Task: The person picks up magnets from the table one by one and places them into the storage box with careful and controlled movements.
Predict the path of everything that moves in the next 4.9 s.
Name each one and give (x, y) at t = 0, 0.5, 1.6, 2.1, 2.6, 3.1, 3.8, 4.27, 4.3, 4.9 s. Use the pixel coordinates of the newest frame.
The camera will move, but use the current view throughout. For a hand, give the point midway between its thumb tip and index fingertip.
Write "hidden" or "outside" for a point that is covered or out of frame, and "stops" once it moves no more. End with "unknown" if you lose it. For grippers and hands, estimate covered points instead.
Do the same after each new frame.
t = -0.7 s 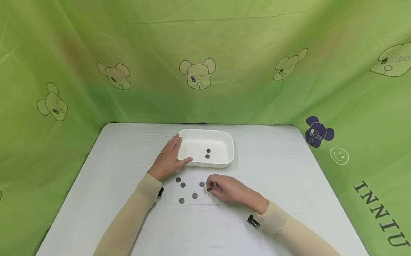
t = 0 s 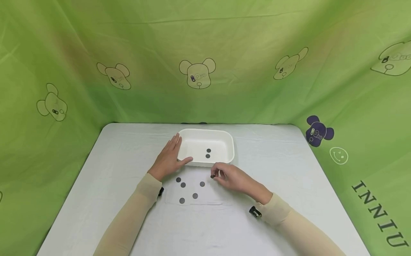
dark round magnet: (213, 176) (214, 168) (208, 154) (204, 151) (202, 150) (201, 150) (200, 152) stops
right hand: (224, 177) (225, 169) (219, 154) (217, 152) (214, 152) stops

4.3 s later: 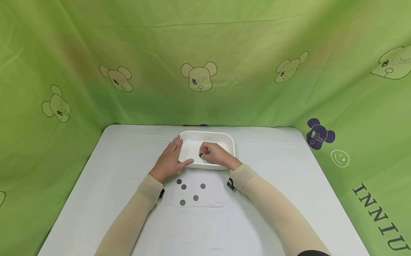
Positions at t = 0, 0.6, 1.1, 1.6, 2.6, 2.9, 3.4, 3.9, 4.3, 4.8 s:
right hand: (213, 155) (212, 155) (212, 153) (213, 151) (217, 162) (217, 169) (216, 179) (213, 183) stops

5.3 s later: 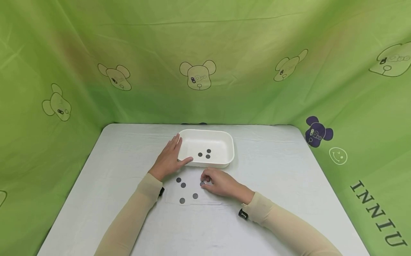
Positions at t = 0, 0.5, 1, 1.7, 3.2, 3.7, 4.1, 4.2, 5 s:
dark round magnet: (202, 184) (202, 184) (201, 186) (200, 186) (203, 172) (204, 164) (204, 159) (204, 157) (203, 148)
right hand: (212, 184) (212, 185) (212, 186) (211, 187) (214, 173) (215, 165) (215, 160) (215, 159) (215, 149)

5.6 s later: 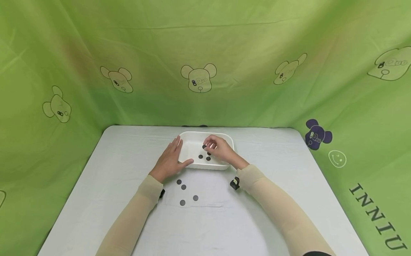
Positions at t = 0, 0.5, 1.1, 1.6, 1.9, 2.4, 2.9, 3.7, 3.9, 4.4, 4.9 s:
right hand: (216, 147) (215, 148) (214, 148) (214, 150) (214, 149) (214, 150) (214, 149) (213, 149) (214, 149) (219, 148) (228, 143)

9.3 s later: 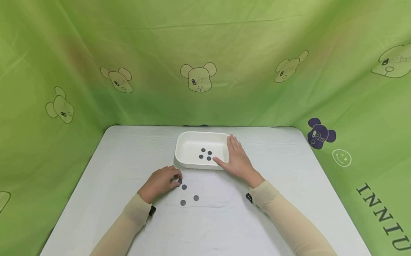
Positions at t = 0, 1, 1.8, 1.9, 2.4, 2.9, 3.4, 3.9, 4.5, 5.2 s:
dark round magnet: (180, 181) (181, 182) (184, 176) (185, 174) (189, 164) (194, 154) (196, 148) stops
left hand: (191, 183) (192, 183) (195, 177) (196, 175) (200, 165) (206, 155) (207, 150) (209, 150) stops

